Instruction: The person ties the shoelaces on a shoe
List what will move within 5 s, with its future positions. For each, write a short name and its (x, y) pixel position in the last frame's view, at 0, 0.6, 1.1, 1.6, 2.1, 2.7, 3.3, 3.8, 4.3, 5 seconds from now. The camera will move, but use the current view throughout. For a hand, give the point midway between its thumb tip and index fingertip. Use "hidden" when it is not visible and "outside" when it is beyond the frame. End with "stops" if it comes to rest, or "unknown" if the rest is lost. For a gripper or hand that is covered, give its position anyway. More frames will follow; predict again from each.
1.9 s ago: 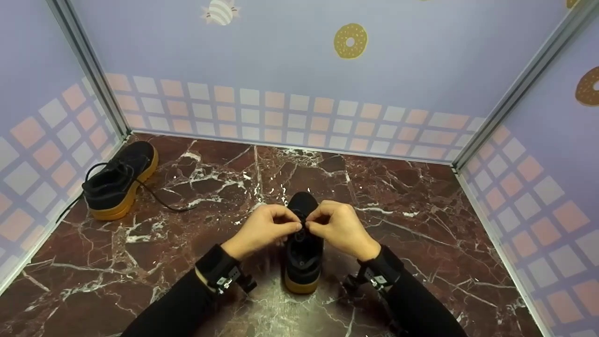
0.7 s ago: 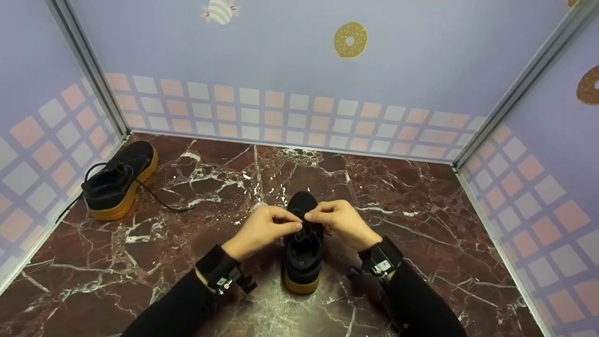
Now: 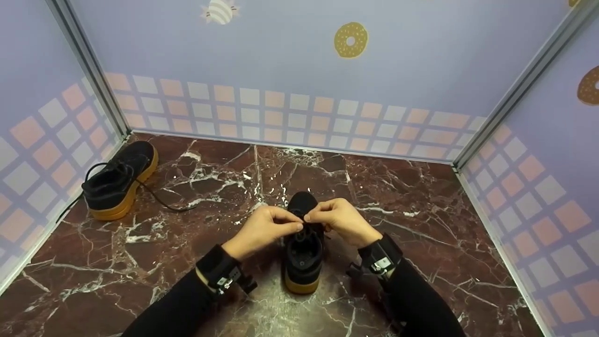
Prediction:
left hand: (300, 222) (299, 222) (298, 221) (297, 219) (295, 209) (298, 209) (299, 210) (298, 211) (297, 212) (293, 213)
right hand: (303, 217) (307, 214) (308, 214) (306, 210) (304, 209) (304, 209) (304, 210) (308, 208) (301, 233) (307, 229)

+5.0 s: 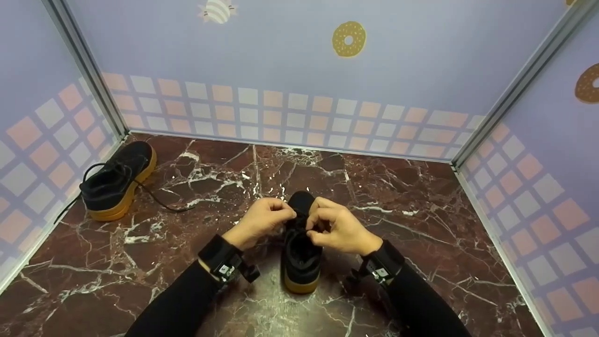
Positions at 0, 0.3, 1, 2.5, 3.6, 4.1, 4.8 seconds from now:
left hand: (292, 213) (289, 215) (288, 219) (286, 222) (290, 226) (287, 232) (288, 232)
right hand: (306, 229) (314, 225) (320, 223) (329, 218) (332, 226) (337, 229) (325, 224)

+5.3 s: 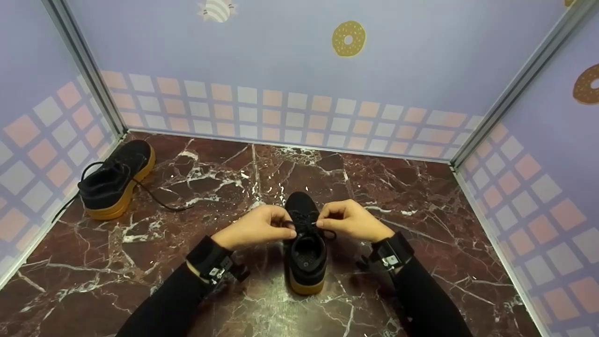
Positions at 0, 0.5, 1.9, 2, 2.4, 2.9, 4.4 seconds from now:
right hand: (316, 222) (319, 215) (320, 224) (321, 223) (327, 225) stops

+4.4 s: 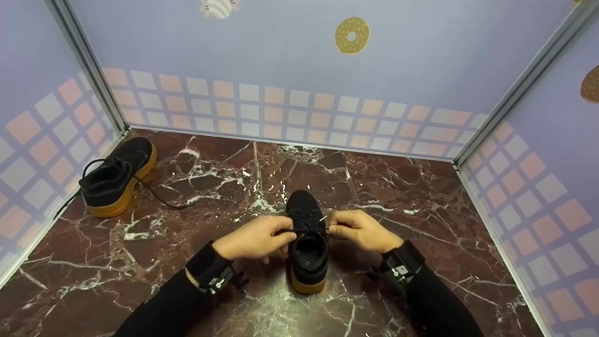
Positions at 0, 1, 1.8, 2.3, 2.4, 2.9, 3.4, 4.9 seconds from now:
left hand: (288, 236) (293, 233) (287, 237) (285, 238) (283, 241) (277, 238) (275, 237) (290, 247)
right hand: (328, 228) (325, 232) (332, 232) (333, 232) (335, 230) (341, 220) (341, 221) (330, 246)

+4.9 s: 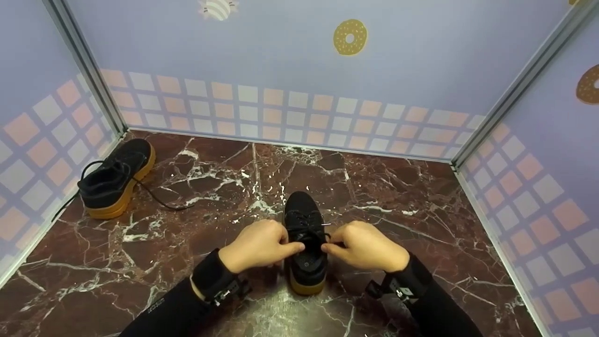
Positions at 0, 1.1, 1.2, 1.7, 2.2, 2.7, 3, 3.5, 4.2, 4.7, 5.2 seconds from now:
black sneaker with yellow sole: (305, 243) (309, 238) (310, 234) (325, 201) (328, 179) (325, 169) stops
left hand: (289, 248) (289, 236) (293, 233) (311, 200) (312, 176) (310, 166) (310, 164) (312, 162) (310, 162) (311, 162) (304, 170)
right hand: (328, 247) (329, 237) (332, 233) (343, 205) (345, 182) (341, 171) stops

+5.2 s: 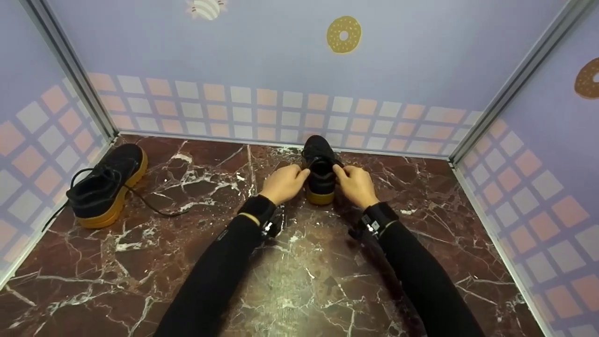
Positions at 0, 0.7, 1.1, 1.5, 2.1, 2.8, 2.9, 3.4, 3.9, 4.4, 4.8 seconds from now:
black sneaker with yellow sole: (108, 185) (108, 185) (108, 185) (108, 185) (108, 185) (108, 185) (108, 185) (108, 185) (105, 189) (105, 193) (116, 198)
left hand: (301, 172) (251, 179) (205, 171) (152, 159) (92, 164) (80, 170) (81, 172) (79, 177) (82, 182) (87, 190) (94, 184)
right hand: (333, 169) (332, 183) (315, 192) (293, 193) (253, 195) (218, 203) (211, 205) (197, 205) (186, 201) (172, 205) (167, 206)

